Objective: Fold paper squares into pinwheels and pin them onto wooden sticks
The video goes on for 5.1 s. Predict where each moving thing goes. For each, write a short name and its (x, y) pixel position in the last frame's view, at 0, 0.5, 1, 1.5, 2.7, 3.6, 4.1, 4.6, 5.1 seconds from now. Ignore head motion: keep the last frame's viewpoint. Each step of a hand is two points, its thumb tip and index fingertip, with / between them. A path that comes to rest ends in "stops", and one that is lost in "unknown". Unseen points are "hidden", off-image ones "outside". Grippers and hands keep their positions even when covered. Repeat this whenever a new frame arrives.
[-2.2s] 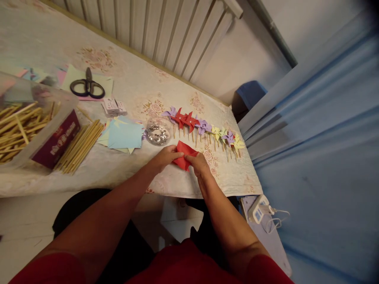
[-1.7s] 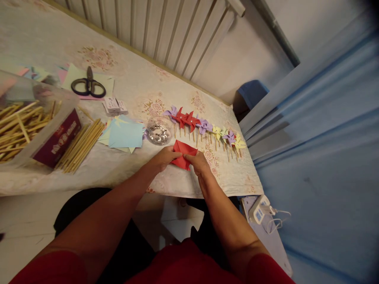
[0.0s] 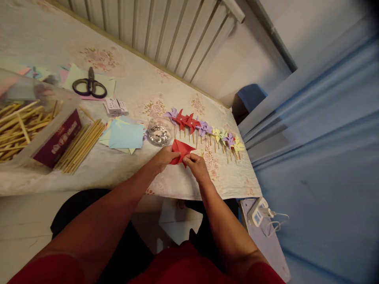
red paper square folded into a pinwheel: (182, 151) (182, 151) (182, 152) (181, 152) (183, 162) (186, 155) (182, 155) stops
left hand: (183, 155)/(183, 154) (183, 155)/(183, 154) (183, 156)/(183, 154) (183, 156)/(182, 154) (181, 164)/(181, 164) (184, 149)/(183, 151) (184, 155)/(184, 152) stops
right hand: (184, 158)/(184, 162) (183, 158)/(185, 162) (183, 158)/(185, 161) (183, 159)/(185, 161) (183, 160)/(185, 162) (186, 154)/(186, 154) (182, 154)/(182, 154) (186, 158)/(186, 156) (189, 159)/(193, 152)

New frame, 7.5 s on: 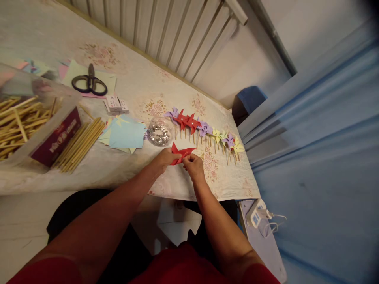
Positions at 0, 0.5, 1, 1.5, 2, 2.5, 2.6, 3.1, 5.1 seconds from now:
red paper square folded into a pinwheel: (182, 155) (183, 156) (183, 163) (183, 165) (185, 156) (183, 154) stops
left hand: (183, 158)/(183, 154) (183, 157)/(184, 153) (182, 164)/(182, 163) (183, 166)/(180, 165) (185, 151)/(182, 152) (186, 154)/(186, 151) stops
right hand: (184, 158)/(185, 162) (189, 155)/(192, 155) (187, 160)/(187, 158) (185, 164)/(185, 166) (187, 155)/(188, 157) (184, 154)/(186, 157) (184, 154)/(186, 157) (187, 155)/(188, 154) (184, 158)/(185, 161)

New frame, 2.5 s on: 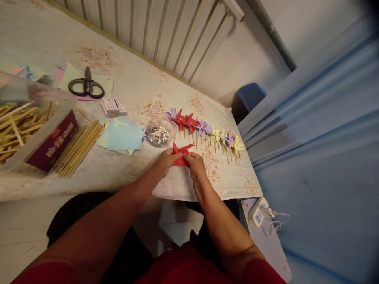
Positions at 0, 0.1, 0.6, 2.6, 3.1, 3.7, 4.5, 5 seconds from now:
right hand: (183, 155)/(186, 158) (183, 154)/(185, 157) (186, 155)/(187, 155) (184, 159)/(185, 162) (184, 158)/(185, 162) (183, 157)/(184, 161) (195, 156)/(194, 159) (194, 141)/(194, 142)

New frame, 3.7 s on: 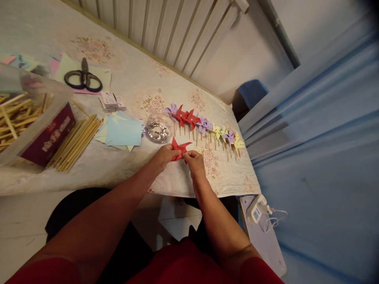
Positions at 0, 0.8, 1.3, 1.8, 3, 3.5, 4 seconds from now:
small metal thumbtack: hidden hidden hidden hidden (168, 118) (188, 170) (188, 170)
right hand: (183, 153)/(184, 157) (195, 153)/(194, 155) (194, 138)/(194, 139) (158, 130)/(155, 131) (172, 124)/(173, 126) (190, 170)/(189, 173) (190, 169)/(188, 171)

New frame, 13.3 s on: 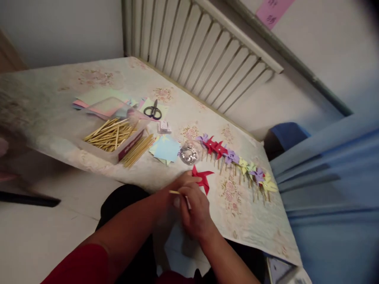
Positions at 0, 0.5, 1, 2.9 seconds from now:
thin wooden stick: (176, 192) (224, 203) hidden hidden
right hand: (182, 197)/(173, 195) (224, 201)/(222, 206) unknown

